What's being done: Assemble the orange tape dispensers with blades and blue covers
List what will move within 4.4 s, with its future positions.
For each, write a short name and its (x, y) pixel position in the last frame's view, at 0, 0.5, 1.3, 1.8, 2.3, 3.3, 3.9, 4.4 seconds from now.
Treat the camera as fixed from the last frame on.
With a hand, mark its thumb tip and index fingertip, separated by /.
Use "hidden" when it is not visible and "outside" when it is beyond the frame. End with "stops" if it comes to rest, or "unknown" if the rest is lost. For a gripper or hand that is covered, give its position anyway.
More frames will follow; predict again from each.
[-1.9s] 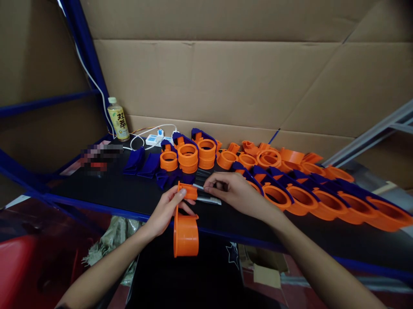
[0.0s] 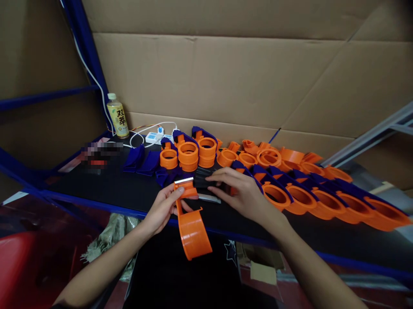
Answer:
orange tape dispenser body: (192, 225) (197, 228) (186, 230) (176, 236) (173, 239) (178, 226) (177, 229) (176, 231)
serrated metal blade: (184, 180) (184, 183) (182, 182) (184, 186) (184, 190) (173, 180) (178, 183) (181, 184)
black plastic insert: (201, 182) (187, 188) (183, 187) (186, 192) (187, 196) (178, 185) (182, 189) (183, 190)
small blue side cap: hidden hidden hidden hidden hidden (189, 184) (190, 192) (192, 193)
left hand: (184, 187)/(191, 185) (189, 192)/(194, 186) (182, 190)/(190, 191) (183, 190)/(185, 196) (183, 193)/(186, 201) (174, 182)/(179, 191) (180, 185)/(181, 189) (182, 187)/(183, 192)
right hand: (213, 187)/(206, 181) (199, 191)/(190, 183) (204, 190)/(192, 181) (206, 182)/(189, 180) (175, 176)/(172, 176) (193, 189)/(195, 185) (193, 198)/(187, 185) (194, 200)/(191, 187)

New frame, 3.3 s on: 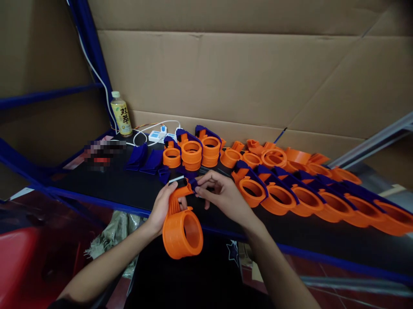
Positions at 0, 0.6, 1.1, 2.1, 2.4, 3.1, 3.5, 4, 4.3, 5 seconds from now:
orange tape dispenser body: (181, 225) (180, 228) (179, 230) (181, 231) (169, 229) (166, 227) (175, 222) (187, 217) (193, 225) (192, 228)
serrated metal blade: (176, 179) (181, 182) (184, 183) (191, 185) (186, 186) (172, 187) (170, 187) hidden hidden hidden
black plastic insert: (181, 184) (185, 188) (186, 189) (188, 191) (176, 190) hidden hidden hidden hidden hidden
small blue side cap: (193, 184) (193, 191) (195, 192) (200, 196) (180, 198) (170, 201) (171, 201) (170, 194) (181, 195) (184, 198)
blue dispenser cover: hidden hidden hidden hidden hidden (154, 160) (156, 160) (221, 193) (206, 206) (231, 216)
left hand: (178, 181)/(182, 190) (183, 184)/(184, 188) (185, 186)/(186, 191) (193, 201)/(189, 183) (189, 200)/(186, 194) (181, 203)/(182, 195) (180, 207)/(182, 185) (182, 197)/(182, 188) (188, 198)/(187, 192) (194, 200)/(196, 193)
right hand: (197, 189)/(198, 184) (196, 197)/(190, 184) (197, 200)/(194, 186) (201, 203)/(199, 182) (187, 206)/(179, 182) (161, 167)/(155, 166) (158, 158)/(155, 155) (226, 176)/(218, 154) (194, 214)/(195, 180) (226, 182)/(222, 189)

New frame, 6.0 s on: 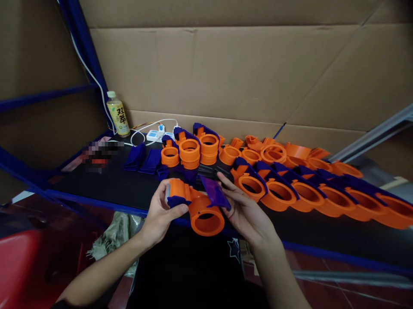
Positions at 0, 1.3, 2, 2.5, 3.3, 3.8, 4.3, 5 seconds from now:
orange tape dispenser body: (199, 209) (191, 207) (192, 219) (193, 208) hidden hidden (405, 195) outside
serrated metal blade: (168, 194) (176, 206) (181, 218) (173, 199) hidden hidden hidden hidden
small blue side cap: (176, 202) (183, 223) (183, 219) (183, 215) hidden hidden hidden hidden
blue dispenser cover: (216, 192) (207, 209) (210, 220) (206, 206) hidden hidden (382, 173) (395, 176)
left hand: (187, 205)/(178, 182) (200, 229)/(188, 191) (200, 247)/(197, 198) (197, 219)/(184, 183) (193, 195)/(197, 191) (193, 194)/(199, 194) (193, 195)/(199, 195) (194, 198)/(200, 197)
right hand: (222, 191)/(220, 173) (205, 195)/(198, 192) (206, 199)/(210, 206) (210, 205)/(205, 187) unknown

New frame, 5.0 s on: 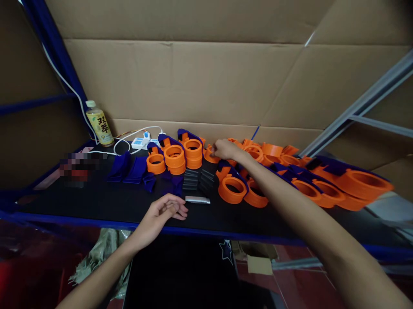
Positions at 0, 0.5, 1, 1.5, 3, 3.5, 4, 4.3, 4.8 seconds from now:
orange tape dispenser body: (211, 154) (198, 155) (162, 224) (167, 232) (167, 234) (174, 233) (170, 237) (158, 233) (157, 234)
serrated metal blade: hidden hidden (192, 199) (193, 199) (173, 188) (173, 187) (171, 188) (162, 185) (158, 185)
black plastic insert: hidden hidden hidden hidden (191, 186) (179, 192) (171, 195) (164, 190) (161, 191)
left hand: (179, 204)/(185, 203) (167, 195)/(176, 183) (160, 186)/(175, 193) (171, 193)/(175, 193) (170, 194)/(170, 193) (172, 194)/(171, 192) (173, 198)/(172, 193) (165, 192)/(165, 190) (160, 190)/(167, 190)
right hand: (212, 155)/(213, 153) (207, 169)/(207, 171) (199, 202)/(193, 197) (199, 199)/(198, 201) (195, 189)/(192, 184) (190, 194)/(183, 188) (181, 199)/(174, 194) (191, 187)/(183, 181) (186, 185)/(174, 180)

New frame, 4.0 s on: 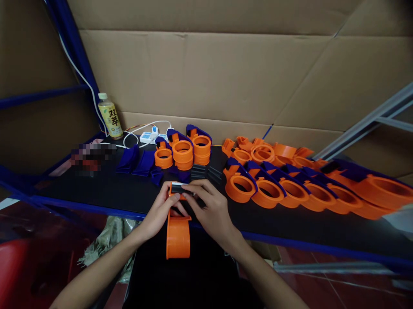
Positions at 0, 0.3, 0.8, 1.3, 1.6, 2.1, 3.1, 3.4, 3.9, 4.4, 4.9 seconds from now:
orange tape dispenser body: (177, 229) (166, 224) (164, 225) (165, 224) (165, 224) (168, 222) (168, 230) (170, 231) (167, 242) (165, 231) (163, 231)
serrated metal blade: (179, 183) (170, 179) (166, 179) (168, 178) (168, 179) (166, 179) (173, 183) (176, 186) (179, 194) hidden hidden
black plastic insert: (179, 189) (172, 184) (169, 184) (170, 184) (170, 184) (169, 183) (172, 189) (176, 192) (176, 199) hidden hidden
small blue side cap: hidden hidden hidden hidden hidden (178, 184) (183, 194) (188, 196) (185, 208) (167, 197) (168, 196)
left hand: (180, 192)/(180, 188) (173, 186)/(172, 184) (168, 184)/(175, 185) (169, 184)/(173, 185) (169, 184)/(174, 184) (169, 183)/(170, 181) (180, 195)/(178, 191) (183, 206)/(182, 191) (190, 215)/(183, 190) (176, 199)/(179, 190) (174, 197)/(180, 192)
right hand: (189, 193)/(182, 189) (199, 183)/(191, 176) (193, 180)/(181, 175) (191, 178)/(185, 178) (190, 175)/(184, 174) (183, 189)/(182, 180) (188, 199)/(182, 188) (189, 203)/(185, 185) (189, 214)/(182, 194) (176, 174)/(168, 170) (156, 167)/(150, 169)

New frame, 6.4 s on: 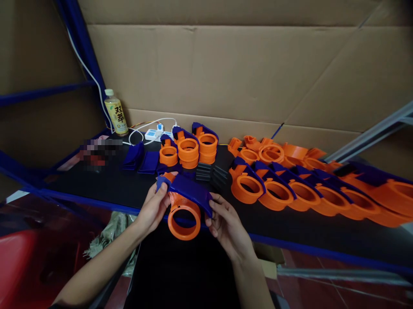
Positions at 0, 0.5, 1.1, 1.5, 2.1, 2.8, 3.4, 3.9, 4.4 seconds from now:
orange tape dispenser body: (183, 210) (184, 211) (181, 217) (184, 220) (186, 228) (190, 210) (227, 144) (225, 151) (225, 152)
serrated metal blade: hidden hidden hidden (169, 204) (172, 222) hidden hidden hidden hidden
small blue side cap: (161, 182) (162, 182) (162, 199) (172, 225) (174, 246) (166, 183) (216, 129) hidden hidden
blue dispenser cover: (192, 191) (192, 193) (192, 207) (200, 227) (202, 238) (187, 189) (226, 133) (224, 140) (224, 141)
left hand: (166, 181)/(174, 172) (167, 182)/(175, 172) (175, 202)/(174, 177) (188, 238)/(188, 192) (191, 262)/(197, 207) (168, 185)/(172, 175) (179, 186)/(186, 186) (181, 187)/(188, 189) (182, 188)/(189, 190)
right hand: (209, 200)/(209, 195) (209, 203)/(208, 195) (208, 216)/(207, 200) (203, 208)/(199, 206) (203, 217)/(207, 221) (194, 228)/(196, 190) (225, 146)/(229, 133) (218, 153)/(225, 145) (218, 154)/(228, 147)

